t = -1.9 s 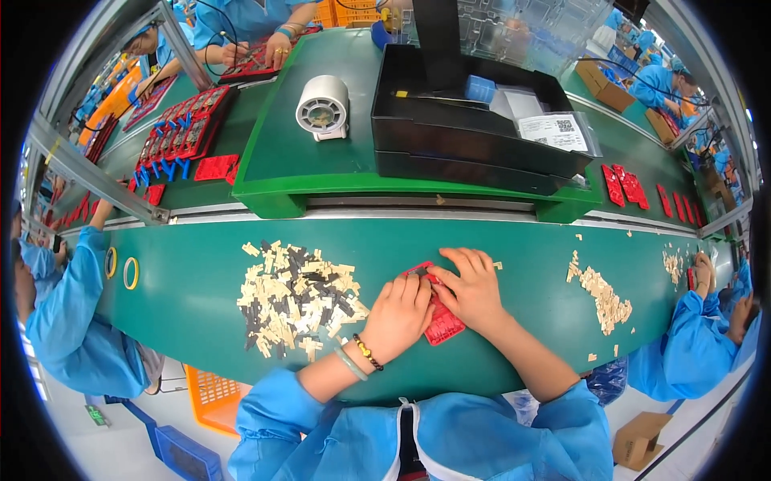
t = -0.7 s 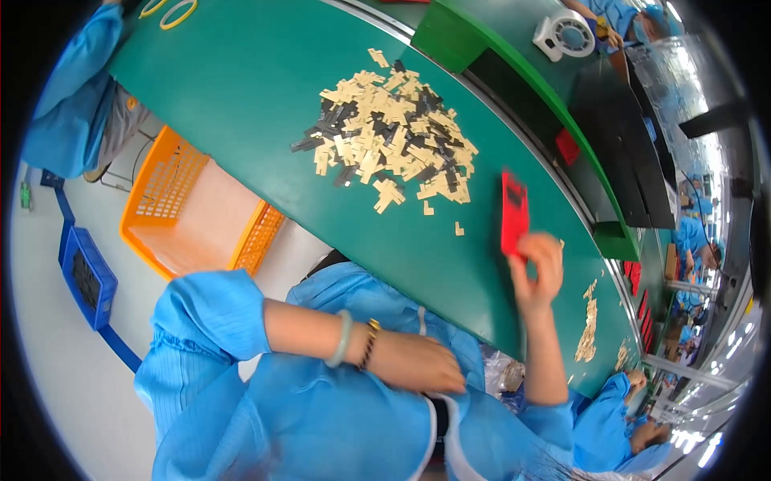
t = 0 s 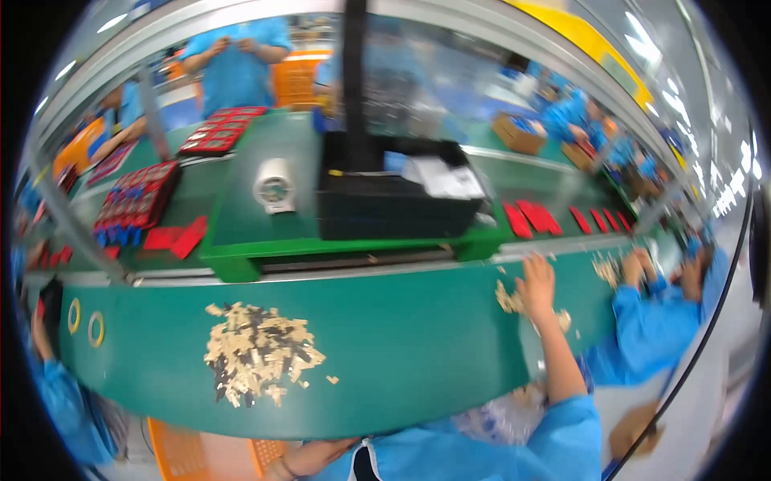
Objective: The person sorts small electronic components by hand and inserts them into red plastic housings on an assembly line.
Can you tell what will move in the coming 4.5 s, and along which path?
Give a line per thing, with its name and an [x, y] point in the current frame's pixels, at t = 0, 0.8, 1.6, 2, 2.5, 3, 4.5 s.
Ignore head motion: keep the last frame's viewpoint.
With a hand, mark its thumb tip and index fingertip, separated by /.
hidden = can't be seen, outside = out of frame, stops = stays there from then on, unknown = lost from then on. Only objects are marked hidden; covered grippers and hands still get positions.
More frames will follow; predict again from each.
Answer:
red plastic housing: [518, 221] [539, 219] [386, 344] stops
small black adhesive component: hidden hidden [337, 322] [363, 331] [377, 336] [379, 346] hidden
left hand: [353, 447]/[364, 436] [273, 357]/[272, 344] [332, 313]/[331, 296] [366, 338]/[364, 331] [373, 346]/[375, 339] [372, 360]/[376, 347] [359, 342]/[365, 323]
right hand: [521, 281]/[527, 255] [540, 236]/[539, 219] [400, 375]/[394, 360] [377, 326]/[376, 320] [383, 335]/[379, 330] [386, 355]/[390, 341] [431, 329]/[431, 322]

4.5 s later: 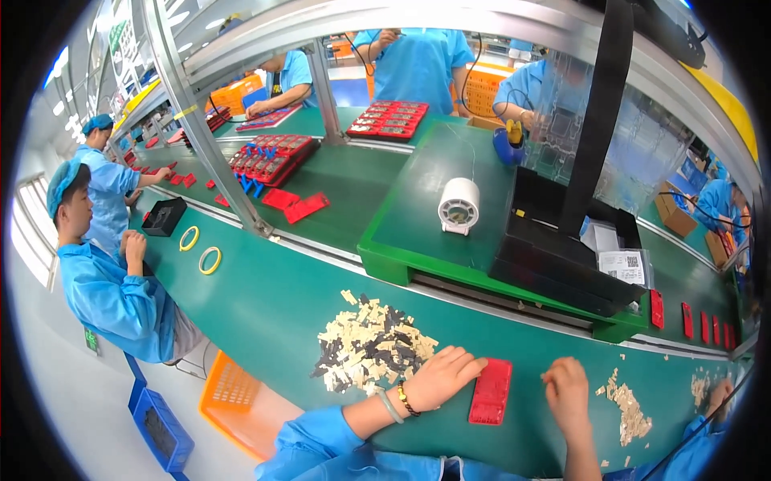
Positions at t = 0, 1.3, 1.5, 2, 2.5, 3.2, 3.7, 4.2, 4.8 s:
red plastic housing: hidden hidden hidden hidden hidden hidden [674, 303] [674, 303] [666, 344]
left hand: [470, 378]/[485, 363] [494, 410]/[501, 376] [494, 410]/[502, 375] [495, 409]/[502, 375] [495, 411]/[502, 374] [502, 380]/[498, 361] [373, 328]/[374, 300] [357, 319]/[357, 312] [368, 311]/[369, 305]
right hand: [537, 388]/[541, 382] [506, 357]/[507, 359] [502, 359]/[505, 361] [502, 358]/[504, 360] [506, 369]/[508, 360] [486, 422]/[494, 408] [541, 317]/[549, 306] [652, 357]/[658, 342] [655, 362]/[660, 354]

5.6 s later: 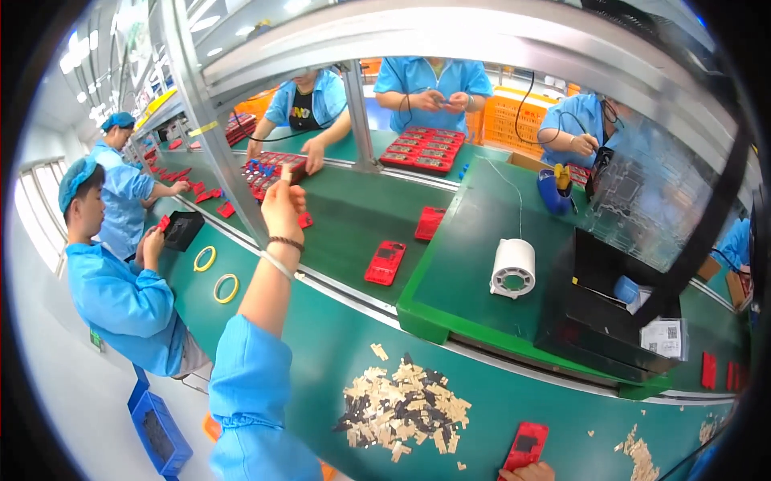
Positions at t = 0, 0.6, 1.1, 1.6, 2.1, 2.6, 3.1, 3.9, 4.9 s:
small black adhesive component: [287, 173] [506, 437] [524, 430] [520, 437] [516, 444] hidden hidden [530, 424] [524, 425]
left hand: [291, 180]/[298, 184] [497, 439]/[496, 436] [516, 436]/[525, 431] [512, 463]/[519, 459] [505, 449]/[514, 443] [502, 435]/[507, 432] [492, 436]/[513, 416] [516, 470]/[530, 447] [513, 470]/[529, 446]
right hand: outside/[501, 469] [508, 455]/[517, 439] [530, 436]/[535, 427] [580, 427]/[582, 422] [513, 451]/[525, 442] [537, 457]/[547, 450] [531, 436]/[539, 433] [536, 423]/[537, 425] [530, 426]/[532, 425]

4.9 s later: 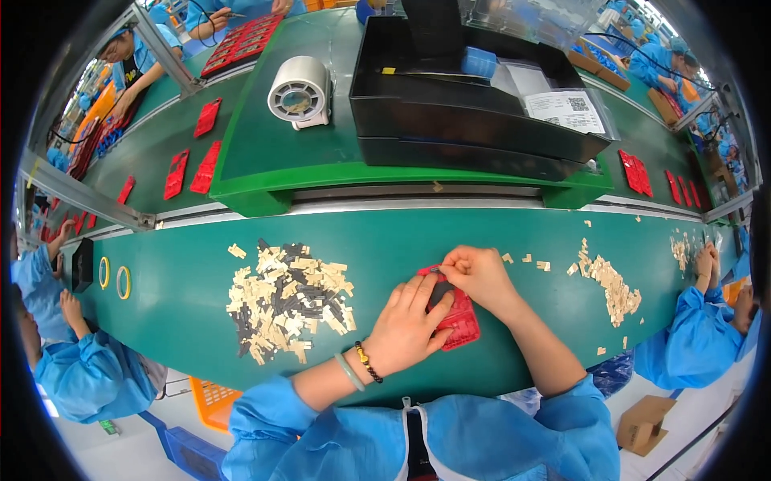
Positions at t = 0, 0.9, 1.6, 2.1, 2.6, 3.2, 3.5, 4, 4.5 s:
red plastic housing: hidden hidden hidden hidden [613, 166] [621, 203] [468, 288] [438, 300] [422, 310]
left hand: [449, 330]/[452, 295] [455, 296]/[452, 278] [291, 337]/[247, 305] [261, 307]/[242, 276] [256, 297]/[252, 284] [250, 283]/[249, 275] [233, 283]/[231, 279] [244, 295]/[233, 284] [349, 267]/[343, 235]
right hand: [446, 270]/[448, 268] [464, 350]/[467, 328] [391, 244]/[388, 203] [362, 335]/[343, 291] [603, 218]/[603, 202] [611, 229]/[616, 227] [481, 327]/[476, 321] [450, 349]/[441, 339] [406, 288]/[401, 259]

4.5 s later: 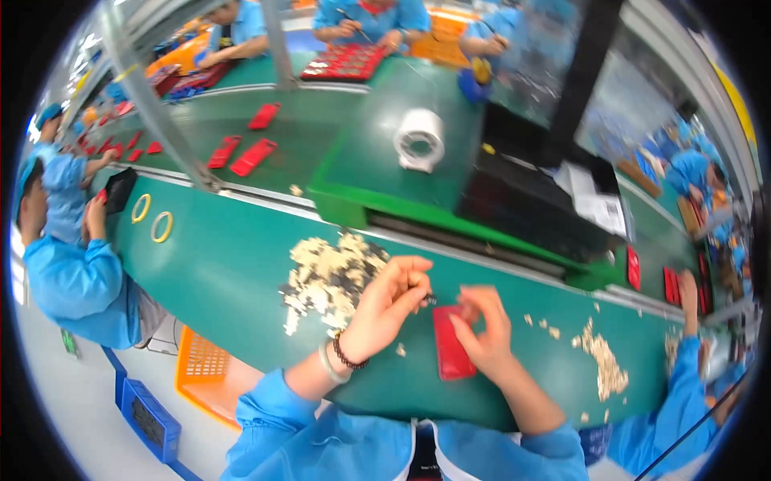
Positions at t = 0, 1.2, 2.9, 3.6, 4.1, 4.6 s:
small black adhesive component: [430, 299] [464, 308] hidden [463, 312] [457, 316] [455, 318]
left hand: [425, 293]/[429, 267] [457, 320]/[463, 316] [455, 358]/[468, 351] [436, 317]/[445, 299] [454, 362]/[456, 337] [452, 360]/[456, 336]
right hand: [455, 325]/[462, 300] [471, 321]/[468, 309] [467, 362]/[480, 351] [469, 319]/[472, 315] [464, 314]/[465, 316] [460, 316]/[463, 317]

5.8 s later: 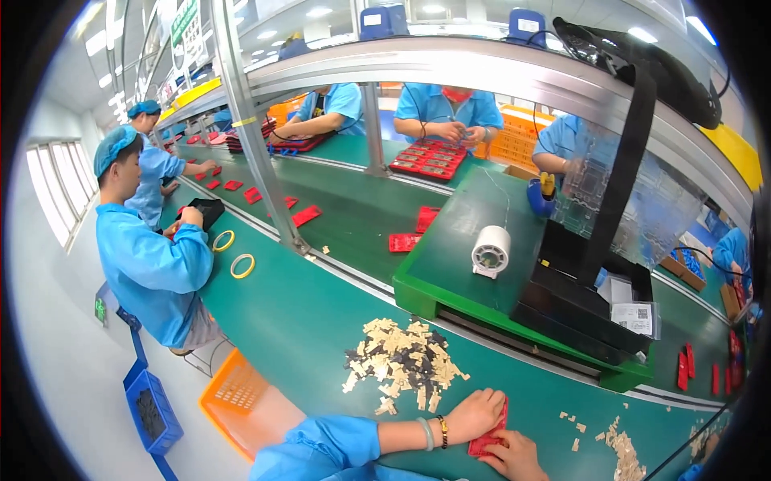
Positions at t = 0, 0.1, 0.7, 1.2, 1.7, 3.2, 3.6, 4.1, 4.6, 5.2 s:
red plastic housing: [492, 430] [492, 428] [539, 357] hidden hidden hidden hidden hidden hidden hidden
red plastic housing: hidden hidden hidden [675, 359] [671, 378] [487, 419] stops
small black adhesive component: hidden hidden hidden hidden [397, 327] [501, 388] [495, 396] [505, 404] [490, 426] hidden
left hand: [498, 415]/[500, 399] [499, 414]/[501, 399] [414, 356]/[413, 331] [393, 345]/[396, 342] [394, 326]/[397, 324] [490, 394]/[495, 399] [489, 400]/[494, 398] [491, 422]/[500, 415] [483, 428]/[491, 420] [486, 433]/[500, 414]
right hand: [481, 457]/[486, 447] [483, 456]/[488, 447] [532, 374]/[538, 369] [633, 400]/[637, 390] [669, 394]/[674, 386] [497, 391]/[505, 386] [498, 398]/[501, 387] [513, 406]/[511, 400] [489, 435]/[500, 424] [518, 438]/[527, 426]

